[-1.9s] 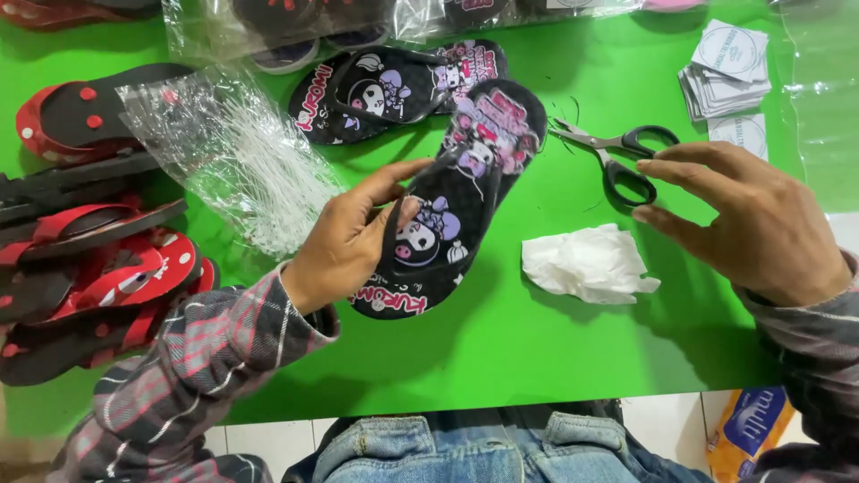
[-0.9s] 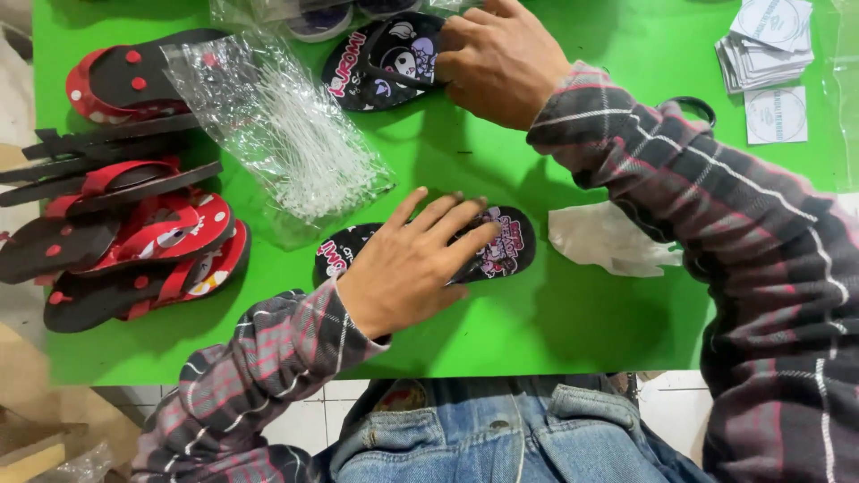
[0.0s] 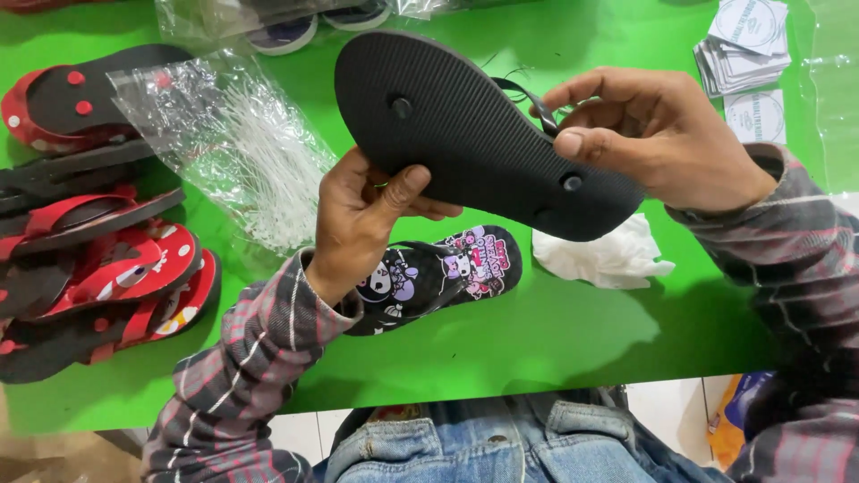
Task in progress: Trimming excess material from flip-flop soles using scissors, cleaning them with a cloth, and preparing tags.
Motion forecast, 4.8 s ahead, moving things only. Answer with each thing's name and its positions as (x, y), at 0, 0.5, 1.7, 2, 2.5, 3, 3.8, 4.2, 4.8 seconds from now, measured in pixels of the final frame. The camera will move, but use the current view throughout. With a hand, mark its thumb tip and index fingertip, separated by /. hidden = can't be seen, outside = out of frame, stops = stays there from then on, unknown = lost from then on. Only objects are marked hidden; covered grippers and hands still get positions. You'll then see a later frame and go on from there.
black cartoon-print flip-flop: (483, 141) (456, 98) (389, 42) (380, 38) (374, 46) (390, 35) (387, 47) stops
black-handled scissors: (623, 130) (623, 130) (623, 130) (610, 128) (606, 123) (559, 168) (557, 161) (551, 161) (547, 159)
left hand: (423, 175)/(422, 153) (409, 132)/(397, 107) (450, 111)/(438, 75) (439, 100)/(399, 60) (444, 109)/(415, 60) (453, 125)/(437, 63) (458, 124)/(441, 77) (458, 129)/(444, 79) (460, 129)/(453, 82)
right hand: (562, 149)/(541, 109) (535, 206)/(545, 80) (640, 156)/(649, 90) (652, 175)/(640, 109) (628, 166)/(623, 88) (545, 206)/(557, 142) (537, 185)/(558, 147) (536, 174)/(555, 154) (533, 178)/(550, 144)

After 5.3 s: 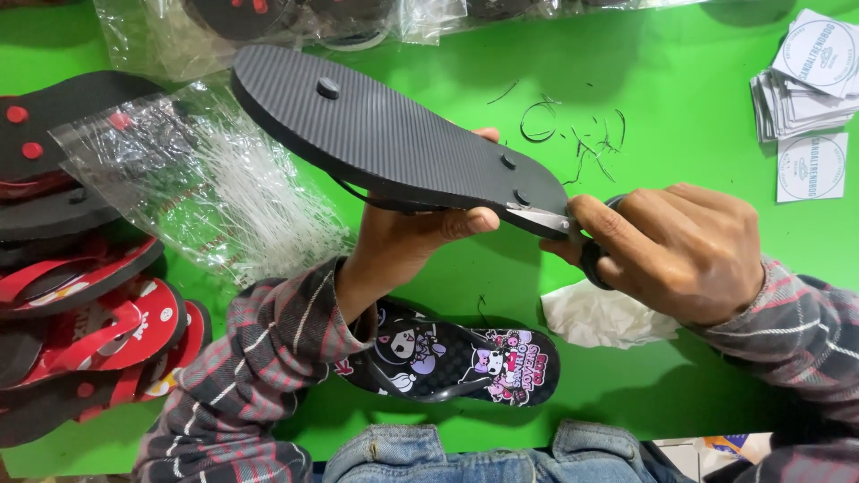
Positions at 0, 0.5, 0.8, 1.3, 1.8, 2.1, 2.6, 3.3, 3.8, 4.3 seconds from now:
black-handled scissors: (572, 225) (569, 226) (570, 225) (567, 217) (558, 235) (554, 234) (557, 235) (549, 236) stops
left hand: (483, 219)/(475, 151) (488, 224)/(480, 152) (487, 224)/(483, 153) (473, 207)/(459, 140) (477, 219)/(461, 153) (472, 219)/(458, 150) (475, 235)/(472, 162) (482, 239)/(479, 161) (485, 249)/(486, 168) (483, 245)/(475, 162)
right hand: (571, 232)/(579, 208) (542, 252)/(571, 200) (565, 231)/(577, 205) (590, 259)/(582, 197) (580, 265)/(568, 216) (578, 273)/(567, 218) (587, 273)/(572, 227) (579, 270)/(560, 228) (570, 276)/(557, 230) (576, 270)/(560, 227)

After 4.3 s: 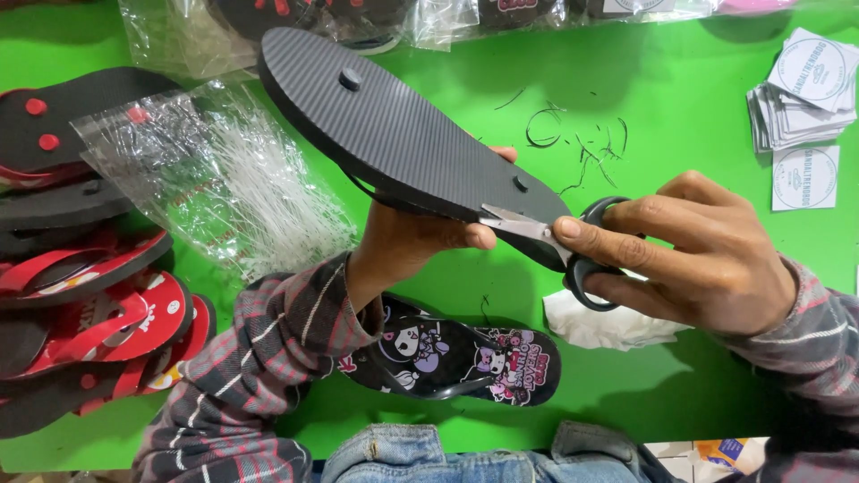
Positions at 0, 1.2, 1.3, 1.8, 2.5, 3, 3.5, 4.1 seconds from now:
black cartoon-print flip-flop: (415, 146) (414, 146) (413, 143) (420, 148) (424, 149) (421, 152) (427, 155) (431, 157)
black-handled scissors: (552, 235) (554, 220) (553, 225) (543, 230) (540, 233) (538, 235) (531, 233) (526, 235)
left hand: (491, 241)/(483, 162) (489, 233)/(482, 163) (489, 229)/(478, 161) (496, 240)/(496, 167) (504, 248)/(506, 178) (501, 248)/(506, 174) (511, 255)/(512, 178) (513, 261)/(515, 185)
right hand: (579, 268)/(565, 226) (583, 267)/(579, 216) (584, 270)/(576, 218) (580, 276)/(558, 227) (567, 281)/(559, 226) (573, 278)/(555, 230) (563, 273)/(545, 226) (562, 275)/(542, 226)

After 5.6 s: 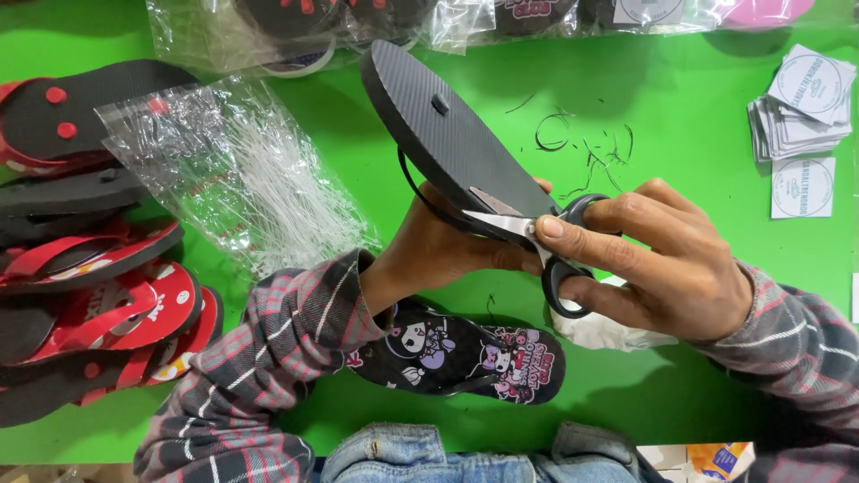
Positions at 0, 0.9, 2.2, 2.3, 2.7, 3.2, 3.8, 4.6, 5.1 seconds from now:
black cartoon-print flip-flop: (464, 157) (465, 157) (462, 148) (467, 146) (477, 157) (475, 161) (484, 170) (482, 167) (486, 175)
black-handled scissors: (534, 231) (541, 233) (545, 212) (545, 215) (543, 222) (547, 227) (550, 239) stops
left hand: (535, 267)/(539, 195) (544, 262)/(540, 192) (489, 206)/(430, 105) (495, 209)/(440, 115) (512, 230)/(423, 79) (510, 233)/(422, 81) (524, 251)/(429, 83) (522, 246)/(433, 88) (531, 257)/(446, 94)
right hand: (557, 285)/(553, 225) (567, 296)/(563, 236) (567, 274)/(565, 206) (567, 275)/(566, 208) (564, 287)/(561, 214) (567, 281)/(570, 224) (570, 291)/(565, 230) (575, 293)/(567, 232) (577, 301)/(566, 235)

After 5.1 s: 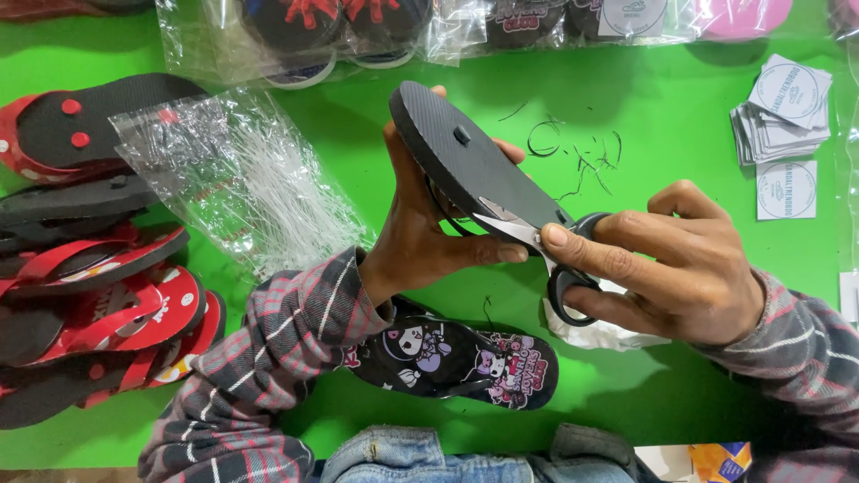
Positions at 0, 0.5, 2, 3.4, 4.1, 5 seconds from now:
black cartoon-print flip-flop: (478, 174) (483, 183) (612, 41) (601, 75) (600, 82) (598, 90)
black-handled scissors: (540, 237) (541, 246) (672, 149) (650, 161) (643, 167) (628, 176)
left hand: (521, 253)/(439, 99) (529, 264)/(446, 110) (656, 172)/outside (650, 183)/outside (637, 180)/outside (631, 186)/outside
right hand: (567, 295)/(555, 231) (566, 300)/(555, 234) (659, 222)/(699, 131) (642, 262)/(675, 155) (641, 260)/(664, 157) (622, 261)/(646, 163)

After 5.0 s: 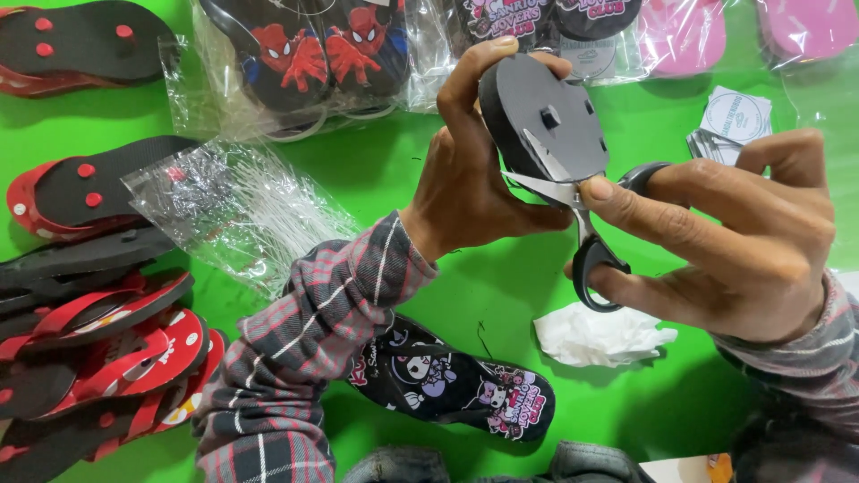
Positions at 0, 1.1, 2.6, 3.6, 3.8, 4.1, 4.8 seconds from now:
black cartoon-print flip-flop: (544, 127) (548, 135) (535, 120) (511, 114) (507, 110) (498, 108) (491, 108)
black-handled scissors: (577, 199) (579, 206) (567, 250) (563, 242) (562, 236) stops
left hand: (586, 207)/(505, 56) (591, 206)/(509, 72) (527, 126)/(499, 109) (503, 125)/(481, 116) (486, 120)/(477, 114) (465, 112)/(474, 116) (469, 124)/(481, 109)
right hand: (580, 274)/(591, 186) (584, 282)/(594, 198) (583, 299)/(589, 238) (572, 309)/(583, 237) (575, 302)/(578, 229) (568, 311)/(579, 232) (581, 305)/(580, 228)

